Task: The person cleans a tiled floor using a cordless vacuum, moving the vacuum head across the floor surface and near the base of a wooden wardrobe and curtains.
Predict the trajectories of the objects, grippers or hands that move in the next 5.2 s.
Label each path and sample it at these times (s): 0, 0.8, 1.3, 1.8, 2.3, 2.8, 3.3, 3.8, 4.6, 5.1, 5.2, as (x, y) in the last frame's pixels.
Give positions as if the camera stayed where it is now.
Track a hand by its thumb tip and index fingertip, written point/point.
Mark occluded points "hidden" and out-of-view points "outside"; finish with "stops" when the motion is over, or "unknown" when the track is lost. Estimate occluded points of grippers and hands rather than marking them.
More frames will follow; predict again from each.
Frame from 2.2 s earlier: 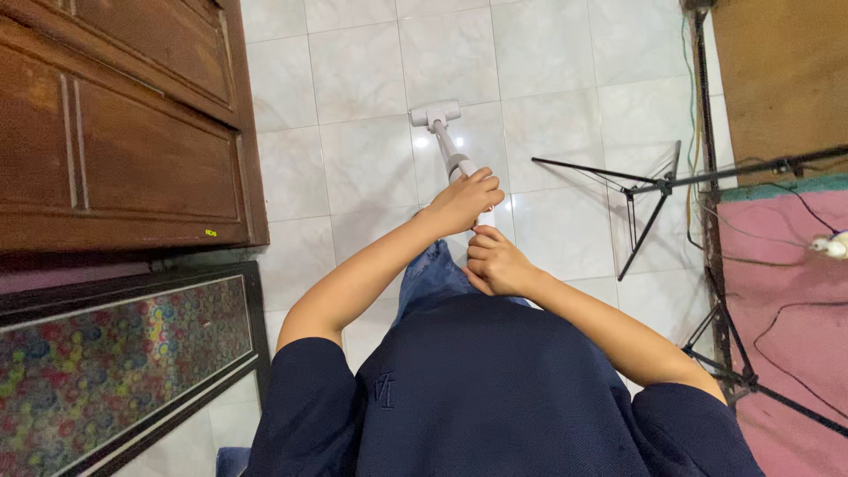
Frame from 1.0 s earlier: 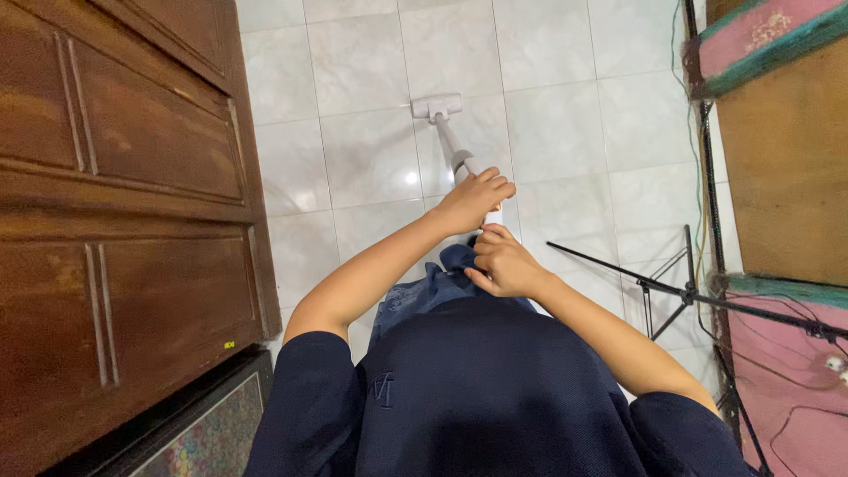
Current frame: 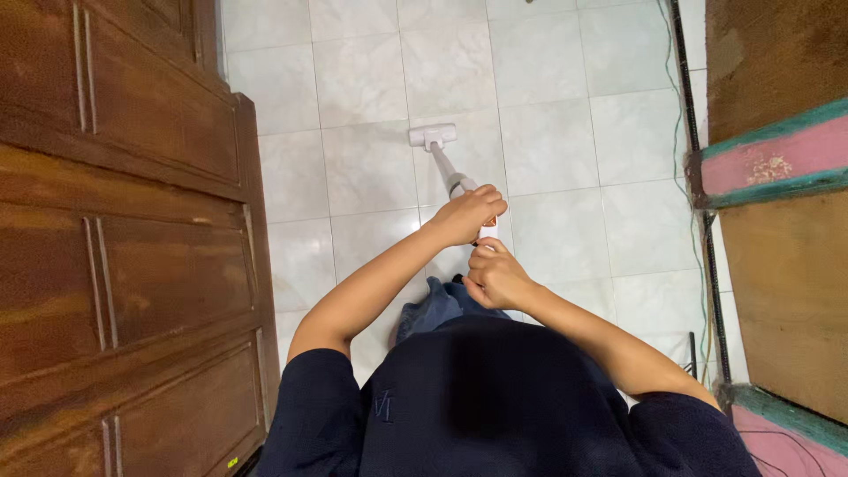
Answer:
white cordless stick vacuum: (457, 184) (452, 96) (429, 12) outside outside outside outside outside outside outside outside
left hand: (486, 227)/(490, 219) (468, 152)/(485, 130) (448, 70)/(459, 49) (446, 38)/(457, 16) outside outside outside outside outside outside outside
right hand: (465, 281)/(478, 285) (455, 192)/(467, 196) (425, 105)/(438, 111) (423, 69)/(437, 76) (425, 14)/(437, 18) outside outside outside outside outside outside

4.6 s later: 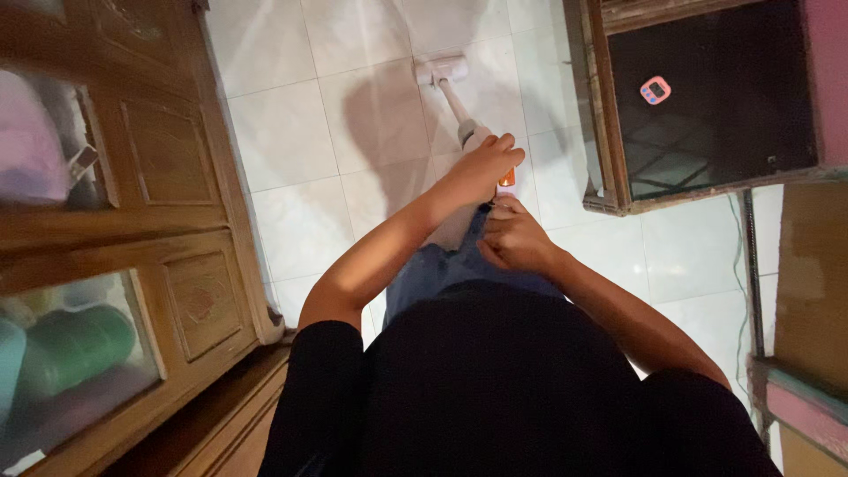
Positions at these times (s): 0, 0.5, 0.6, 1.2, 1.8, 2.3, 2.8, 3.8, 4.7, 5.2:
white cordless stick vacuum: (470, 133) (465, 29) outside outside outside outside outside outside outside outside
left hand: (496, 188)/(514, 165) (491, 98)/(506, 73) (484, 79)/(499, 46) outside outside outside outside outside outside outside
right hand: (480, 247)/(495, 249) (470, 151)/(484, 152) (468, 123)/(482, 123) (470, 49)/(484, 49) outside outside outside outside outside outside

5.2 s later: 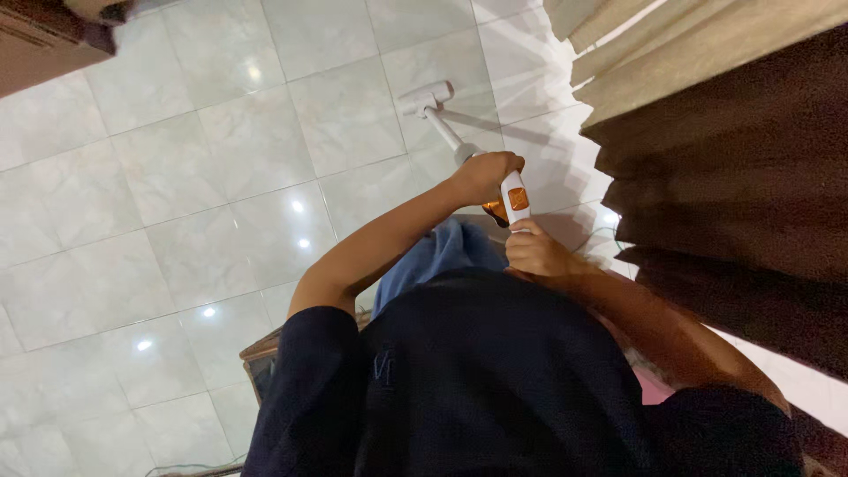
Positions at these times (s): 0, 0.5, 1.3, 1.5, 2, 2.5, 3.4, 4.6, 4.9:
white cordless stick vacuum: (466, 155) (450, 126) outside outside outside outside outside outside outside
left hand: (506, 198)/(514, 174) (492, 165)/(491, 148) outside outside outside outside outside outside outside
right hand: (503, 272)/(519, 269) (481, 241)/(496, 237) (409, 47)/(426, 55) (442, 43)/(468, 45) (482, 38)/(505, 40) (540, 35)/(565, 33) (449, 62)/(469, 62) (511, 48)/(540, 49) (512, 58)/(534, 59)

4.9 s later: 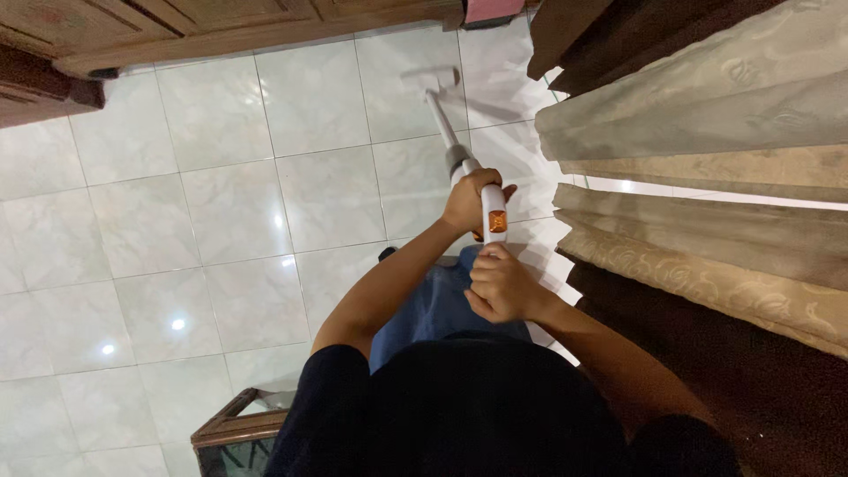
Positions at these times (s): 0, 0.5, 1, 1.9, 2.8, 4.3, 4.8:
white cordless stick vacuum: (458, 159) (378, 170) (259, 193) (199, 189) (214, 192) (122, 185) (119, 191)
left hand: (515, 190)/(498, 189) (435, 190)/(422, 195) (330, 212)/(317, 215) (267, 201)/(255, 209) (292, 220)/(283, 216) (216, 203)/(208, 204) (202, 202)/(192, 208)
right hand: (466, 293)/(487, 297) (388, 307)/(412, 309) (271, 333)/(296, 335) (207, 331)/(233, 329) (201, 331)/(228, 337) (84, 345)/(129, 316) (113, 339)/(159, 324)

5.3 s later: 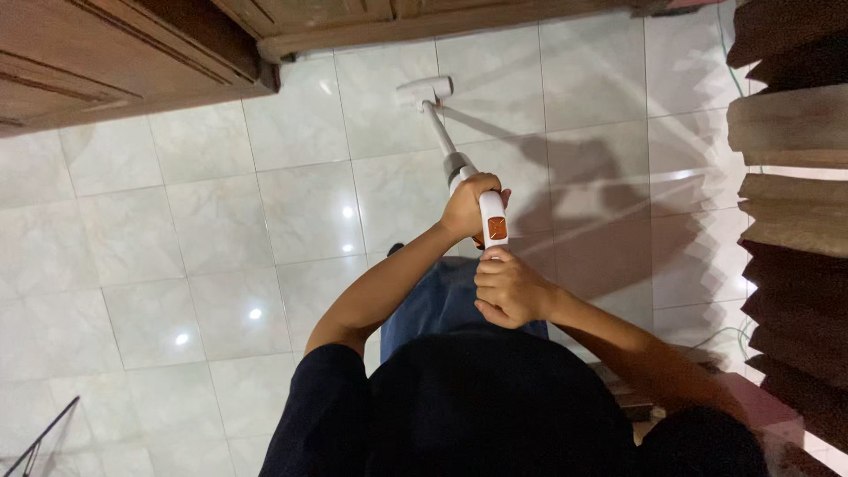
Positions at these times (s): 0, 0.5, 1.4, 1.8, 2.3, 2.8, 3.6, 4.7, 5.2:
white cordless stick vacuum: (457, 167) (406, 159) (370, 184) (339, 153) (353, 188) (416, 193) (371, 186) (244, 208) (239, 184)
left hand: (510, 194)/(495, 198) (465, 188)/(456, 188) (425, 199)/(411, 202) (394, 186)/(383, 187) (418, 217)/(403, 216) (479, 225)/(467, 222) (419, 207)/(407, 209) (307, 221)/(298, 225) (302, 204)/(290, 209)
right hand: (476, 304)/(494, 302) (419, 299)/(442, 299) (391, 317)/(411, 316) (342, 288)/(361, 288) (362, 328)/(384, 329) (423, 337)/(444, 337) (371, 320)/(392, 321) (251, 342)/(271, 342) (247, 317)/(268, 315)

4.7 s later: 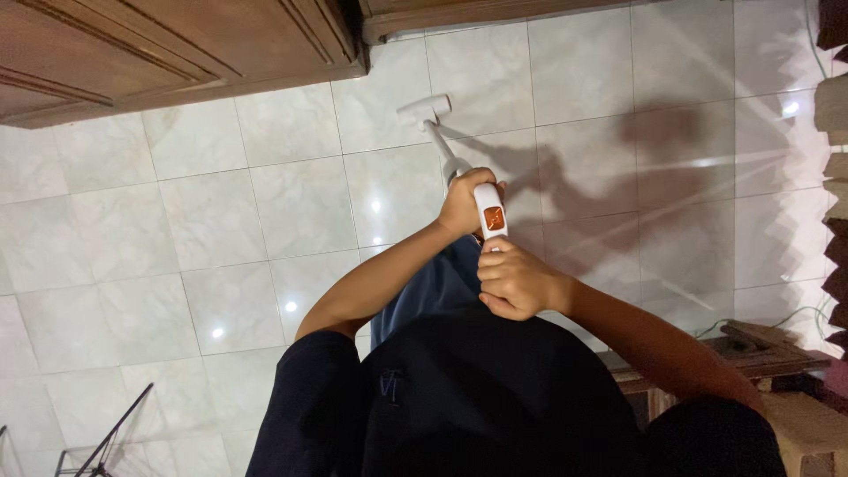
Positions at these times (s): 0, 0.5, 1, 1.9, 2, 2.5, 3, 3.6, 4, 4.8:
white cordless stick vacuum: (456, 170) (432, 150) (369, 174) (316, 201) (319, 200) (372, 197) (415, 190) (369, 184) (345, 191) (330, 223)
left hand: (505, 185)/(491, 190) (479, 172)/(465, 177) (416, 198)/(403, 203) (374, 217)/(360, 219) (379, 218)/(365, 219) (431, 222)/(417, 220) (474, 202)/(462, 209) (427, 173)/(418, 187) (396, 161)/(391, 178) (341, 172)/(347, 187)
right hand: (481, 299)/(499, 299) (448, 280)/(467, 279) (372, 306)/(390, 304) (328, 329)/(346, 328) (330, 327)/(347, 327) (375, 327)/(395, 331) (444, 314)/(463, 310) (442, 291)/(456, 281) (445, 263)/(453, 249) (450, 219)/(438, 206)

